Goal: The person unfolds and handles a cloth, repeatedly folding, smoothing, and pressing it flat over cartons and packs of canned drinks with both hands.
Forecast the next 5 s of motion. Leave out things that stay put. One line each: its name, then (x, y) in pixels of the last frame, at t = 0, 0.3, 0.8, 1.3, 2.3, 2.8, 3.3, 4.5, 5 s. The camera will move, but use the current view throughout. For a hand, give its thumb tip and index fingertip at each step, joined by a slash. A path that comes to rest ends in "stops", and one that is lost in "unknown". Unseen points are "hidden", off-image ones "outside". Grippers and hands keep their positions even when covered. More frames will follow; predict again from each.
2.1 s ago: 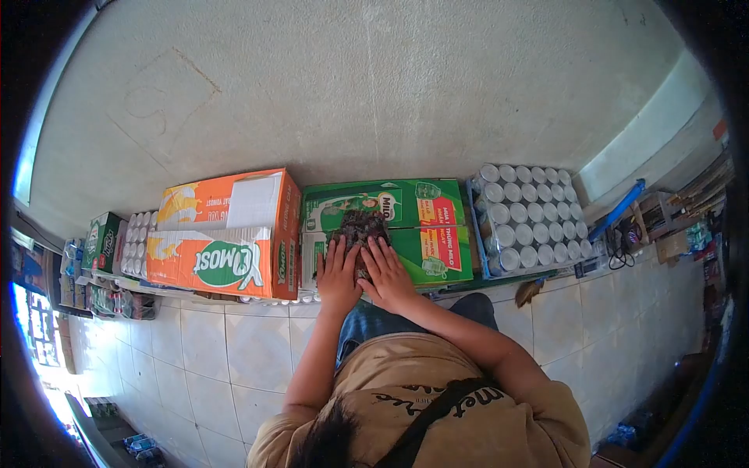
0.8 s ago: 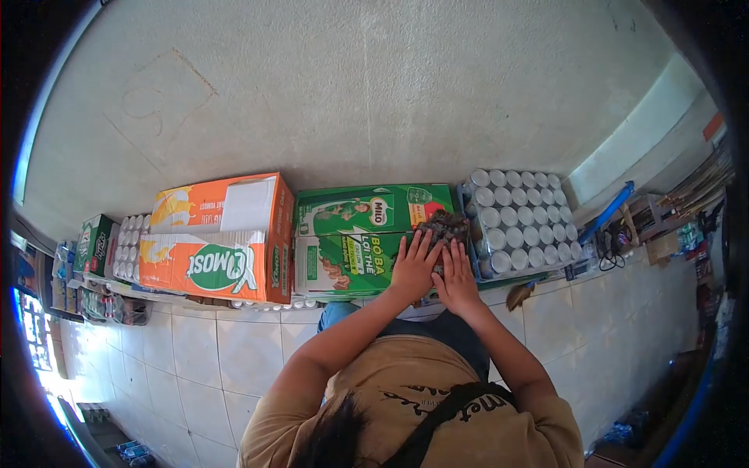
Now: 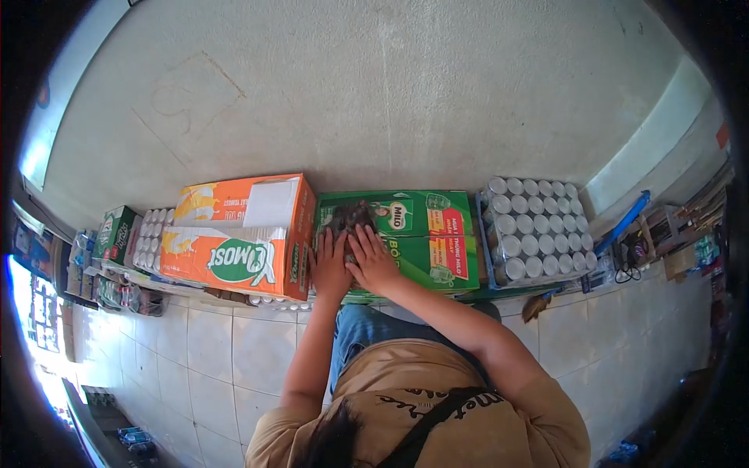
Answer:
dark multicolored woven cloth: (349, 228) (376, 260) (416, 305) (417, 292) (415, 302) (439, 222) (420, 252) (416, 231) (417, 222)
left hand: (347, 258)/(343, 234) (370, 295)/(369, 265) (402, 300)/(403, 290) (357, 283)/(360, 267) (360, 295)/(363, 295) (351, 244)/(344, 225) (364, 271)/(370, 268) (427, 225)/(429, 204) (428, 217)/(428, 197)
right hand: (348, 265)/(353, 236) (375, 309)/(380, 272) (441, 296)/(439, 282) (470, 288)/(471, 279) (455, 300)/(461, 291) (524, 244)/(531, 233) (486, 274)/(486, 268) (428, 232)/(435, 208) (430, 222)/(435, 199)

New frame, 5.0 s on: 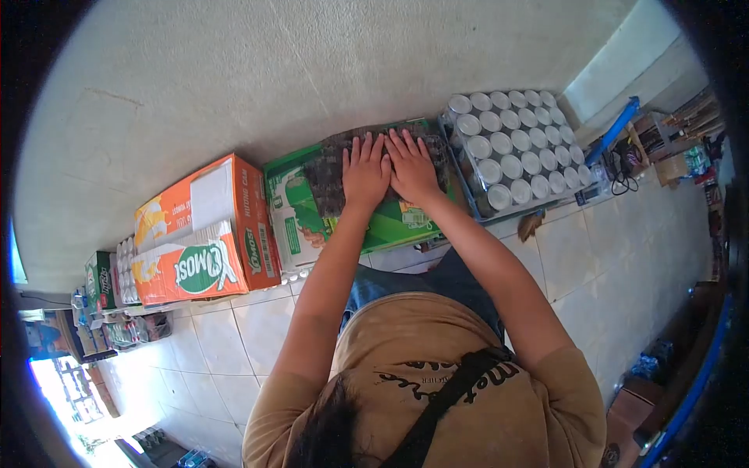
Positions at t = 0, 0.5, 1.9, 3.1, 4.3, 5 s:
dark multicolored woven cloth: (374, 165) (347, 223) (378, 199) (334, 240) (524, 163) (527, 106)
left hand: (386, 157)/(379, 134) (355, 223)/(342, 197) (404, 198)/(394, 169) (353, 264)/(338, 229) (532, 193)/(537, 169) (537, 112)/(535, 98)
right hand: (390, 162)/(389, 135) (360, 230)/(350, 196) (402, 203)/(402, 173) (370, 256)/(344, 222) (531, 193)/(548, 163) (538, 116)/(550, 99)

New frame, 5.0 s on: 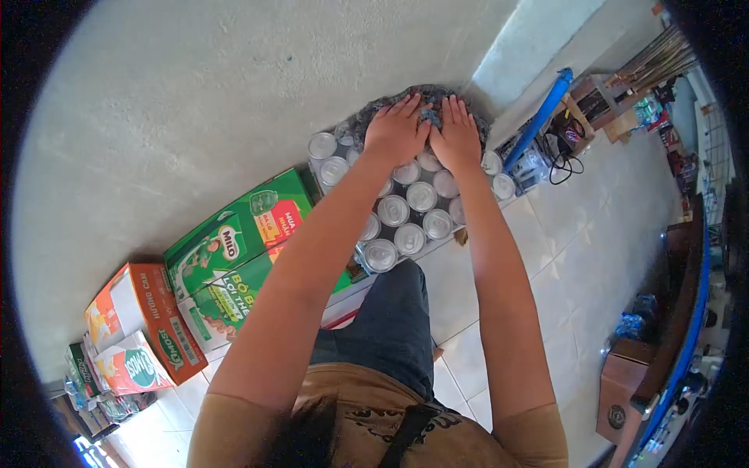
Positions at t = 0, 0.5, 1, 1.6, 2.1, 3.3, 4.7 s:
dark multicolored woven cloth: (415, 117) (419, 111) (378, 142) (390, 193) (427, 162) (416, 112) (388, 137)
left hand: (427, 123)/(425, 103) (425, 120)/(418, 98) (378, 154)/(378, 128) (408, 229)/(403, 192) (440, 190)/(438, 157) (418, 124)/(410, 102) (397, 158)/(390, 129)
right hand: (432, 125)/(447, 98) (429, 121)/(447, 94) (387, 153)/(407, 120) (415, 224)/(424, 178) (449, 186)/(457, 147) unknown

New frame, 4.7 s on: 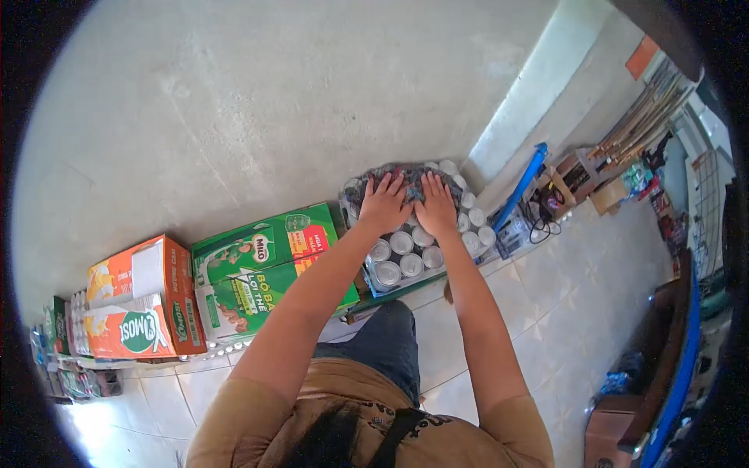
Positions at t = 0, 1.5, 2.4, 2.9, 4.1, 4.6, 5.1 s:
dark multicolored woven cloth: (404, 190) (229, 302) (304, 244) (223, 268) (245, 301) (250, 293) (287, 228)
left hand: (408, 205)/(405, 184) (229, 331)/(220, 307) (308, 258)/(311, 231) (220, 293)/(211, 268) (243, 329)/(240, 301) (252, 317)/(246, 288) (290, 243)/(288, 216)
right hand: (416, 201)/(426, 176) (243, 325)/(222, 293) (317, 260)/(327, 230) (228, 288)/(222, 256) (265, 326)/(247, 292) (263, 314)/(255, 278) (299, 242)/(304, 212)

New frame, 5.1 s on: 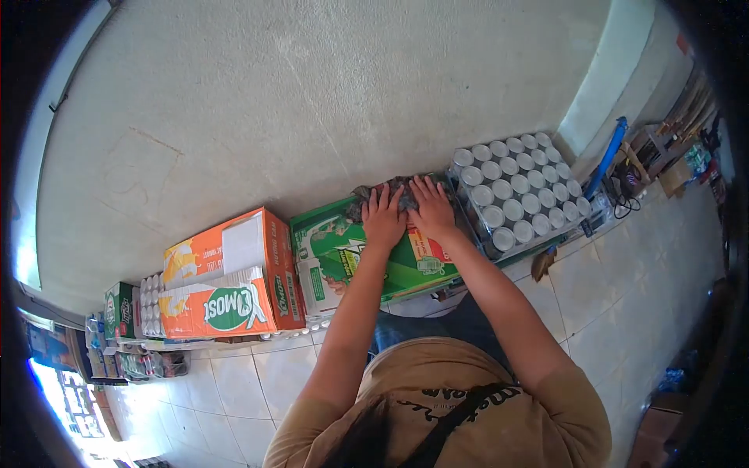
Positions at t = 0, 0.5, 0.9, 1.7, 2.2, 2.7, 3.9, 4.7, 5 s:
dark multicolored woven cloth: (398, 198) (377, 262) (339, 233) (409, 240) (404, 225) (399, 259) (384, 248) (396, 260) (390, 230)
left hand: (400, 213)/(399, 186) (370, 296)/(373, 265) (330, 251)/(326, 225) (408, 261)/(411, 232) (401, 239)/(401, 213) (392, 278)/(396, 251) (383, 265)/(384, 235) (387, 279)/(392, 250) (383, 240)/(385, 215)
right hand: (410, 211)/(414, 182) (394, 291)/(385, 251) (348, 252)/(341, 218) (427, 263)/(421, 227) (416, 238)/(419, 205) (414, 280)/(411, 242) (395, 266)/(396, 232) (409, 284)/(407, 245) (399, 249)/(400, 213)

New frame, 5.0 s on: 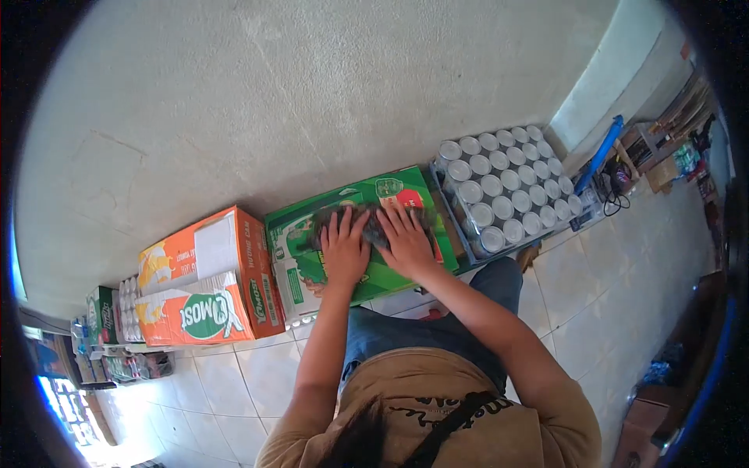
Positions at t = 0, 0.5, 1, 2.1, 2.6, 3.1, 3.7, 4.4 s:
dark multicolored woven cloth: (371, 228) (373, 242) (365, 231) (342, 211) (361, 277) (321, 216) (375, 283) (414, 272)
left hand: (364, 239)/(366, 212) (366, 261)/(369, 231) (355, 246)/(357, 219) (337, 224)/(336, 197) (352, 299)/(353, 269) (312, 230)/(307, 203) (367, 309)/(373, 286) (364, 266)/(356, 249)
right hand: (381, 248)/(382, 210) (389, 265)/(388, 226) (374, 251)/(372, 213) (350, 230)/(350, 193) (375, 302)/(365, 259) (325, 233)/(324, 199) (396, 308)/(383, 273) (488, 242)/(452, 251)

